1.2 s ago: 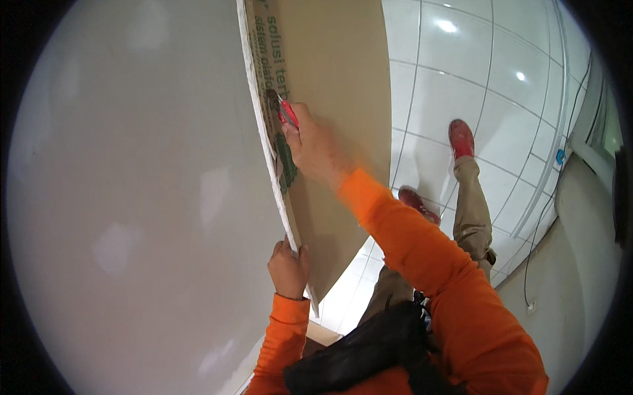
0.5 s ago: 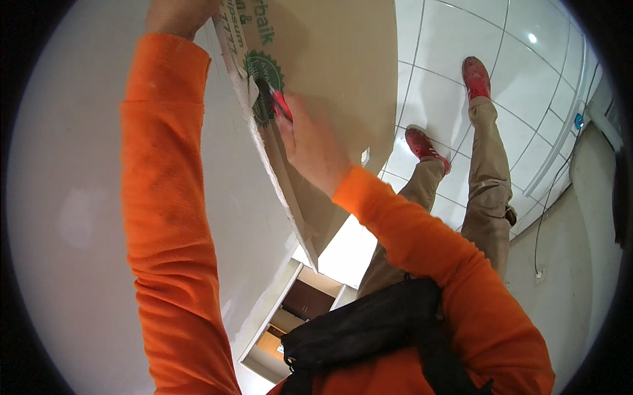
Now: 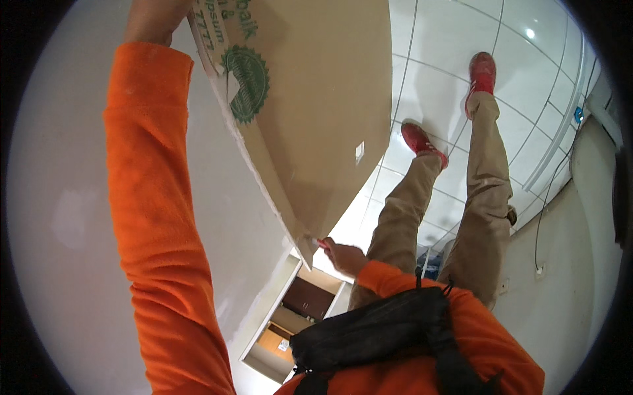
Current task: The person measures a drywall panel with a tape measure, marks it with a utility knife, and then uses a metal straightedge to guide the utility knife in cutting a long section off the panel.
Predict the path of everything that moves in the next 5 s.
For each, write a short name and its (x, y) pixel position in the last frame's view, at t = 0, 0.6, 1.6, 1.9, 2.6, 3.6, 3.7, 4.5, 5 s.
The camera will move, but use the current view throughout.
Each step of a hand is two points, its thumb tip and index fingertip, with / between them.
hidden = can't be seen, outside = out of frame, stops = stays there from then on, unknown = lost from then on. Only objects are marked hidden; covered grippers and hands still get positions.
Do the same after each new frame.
red utility knife: (322, 245) (464, 27) hidden hidden hidden outside outside (476, 95) (492, 110)
large brown drywall panel: (316, 104) outside outside outside hidden hidden hidden hidden hidden
long narrow drywall strip: (218, 79) hidden hidden hidden hidden hidden hidden outside hidden
left hand: outside outside outside/(225, 13) outside/(230, 10) outside outside outside outside (308, 62)/(296, 35)
right hand: (325, 251)/(327, 244) (465, 34)/(466, 28) unknown

